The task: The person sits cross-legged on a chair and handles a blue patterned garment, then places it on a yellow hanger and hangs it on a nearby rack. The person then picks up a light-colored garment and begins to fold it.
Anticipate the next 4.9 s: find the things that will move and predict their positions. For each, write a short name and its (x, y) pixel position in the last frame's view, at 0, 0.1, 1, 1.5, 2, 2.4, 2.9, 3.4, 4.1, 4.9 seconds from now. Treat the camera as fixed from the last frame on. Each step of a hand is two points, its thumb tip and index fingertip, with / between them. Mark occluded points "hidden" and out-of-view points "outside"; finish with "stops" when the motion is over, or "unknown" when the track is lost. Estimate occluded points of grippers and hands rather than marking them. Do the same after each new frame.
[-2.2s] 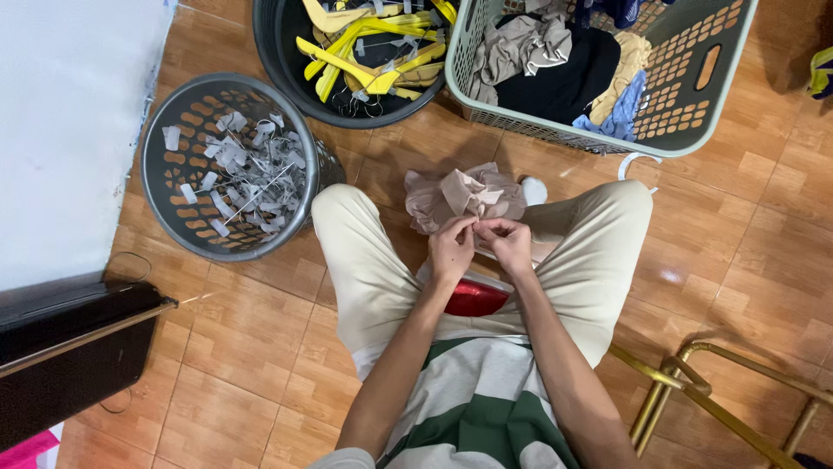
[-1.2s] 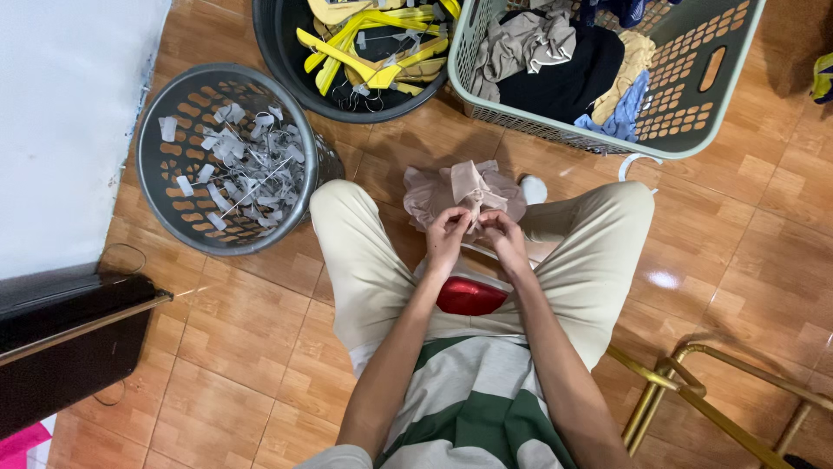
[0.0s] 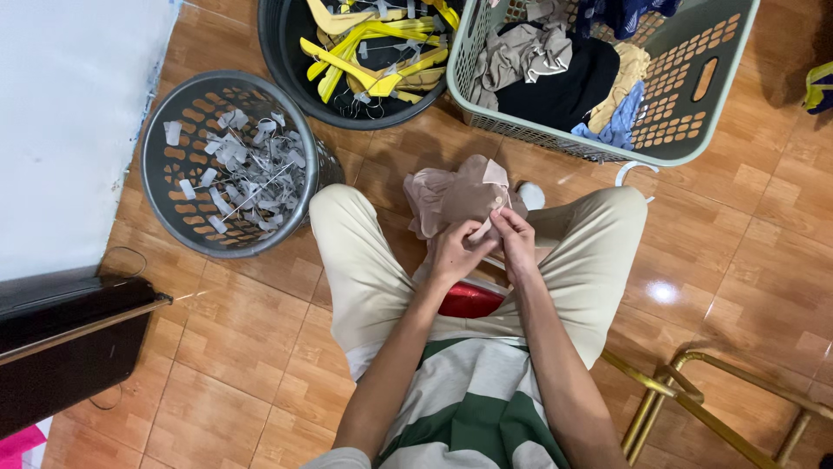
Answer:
left hand: (492, 242)/(483, 228) (496, 248)/(483, 228) (469, 219)/(471, 212) (474, 225)/(474, 211) (461, 217)/(462, 210) (468, 221)/(469, 216) (472, 224)/(477, 213) (474, 228)/(475, 216) stops
right hand: (495, 213)/(489, 210) (497, 213)/(490, 208) (477, 223)/(476, 219) (485, 219)/(481, 216) (487, 218)/(485, 215) (476, 225)/(477, 223) (484, 220)/(482, 216) (477, 226)/(474, 221) (485, 221)/(480, 223) (498, 221)/(487, 208)

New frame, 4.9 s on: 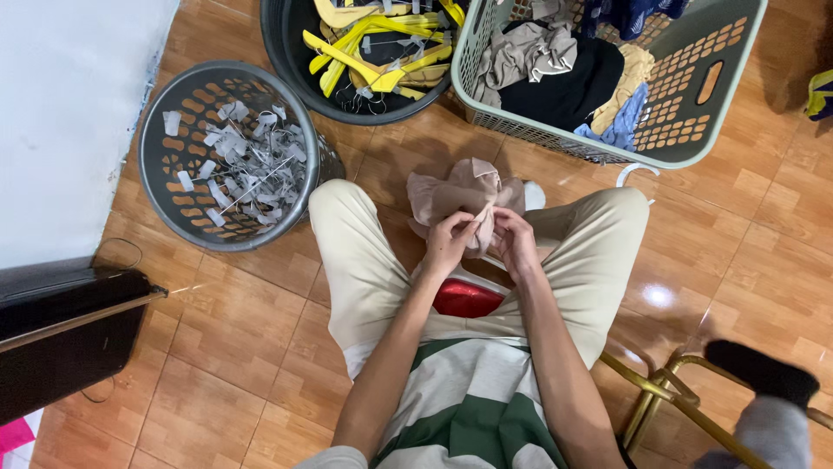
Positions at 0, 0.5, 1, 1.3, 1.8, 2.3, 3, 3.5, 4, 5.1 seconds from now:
pale pink shirt: (466, 199) (465, 198) (463, 201) (464, 201) (462, 203) (461, 202) (460, 203) (461, 202) (460, 202) (416, 204)
left hand: (476, 224)/(475, 221) (476, 225)/(477, 212) (474, 224)/(479, 216) (471, 221)/(474, 215) (471, 219)/(473, 216) (473, 220)/(474, 214) (474, 221)/(478, 217) (478, 225)/(478, 217) (476, 225)/(473, 219) (422, 222)/(423, 218)
right hand: (500, 222)/(489, 208) (495, 228)/(484, 206) (482, 230)/(490, 214) (478, 227)/(477, 227) (478, 225)/(480, 224) (482, 225)/(485, 221) (485, 223)/(486, 219) (484, 223)/(484, 219) (483, 223)/(482, 220) (433, 217)/(433, 214)

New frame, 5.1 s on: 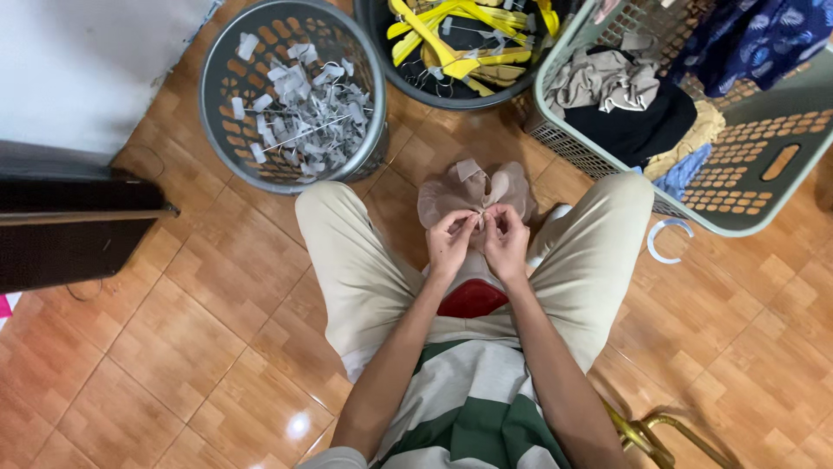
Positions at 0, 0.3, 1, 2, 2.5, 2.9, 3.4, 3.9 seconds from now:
pale pink shirt: (474, 197) (468, 197) (427, 198) (413, 211) stops
left hand: (474, 216)/(475, 213) (453, 211)/(456, 207) (432, 218)/(421, 195) (404, 208)/(407, 207) (413, 210)/(410, 203) (410, 211)/(411, 206) (422, 211)/(420, 204) (415, 209)/(412, 200)
right hand: (487, 214)/(487, 212) (469, 222)/(465, 215) (442, 200)/(440, 194) (423, 206)/(420, 201) (426, 201)/(422, 196) (430, 191)/(427, 195) (426, 206)/(421, 200) (423, 201)/(422, 201)

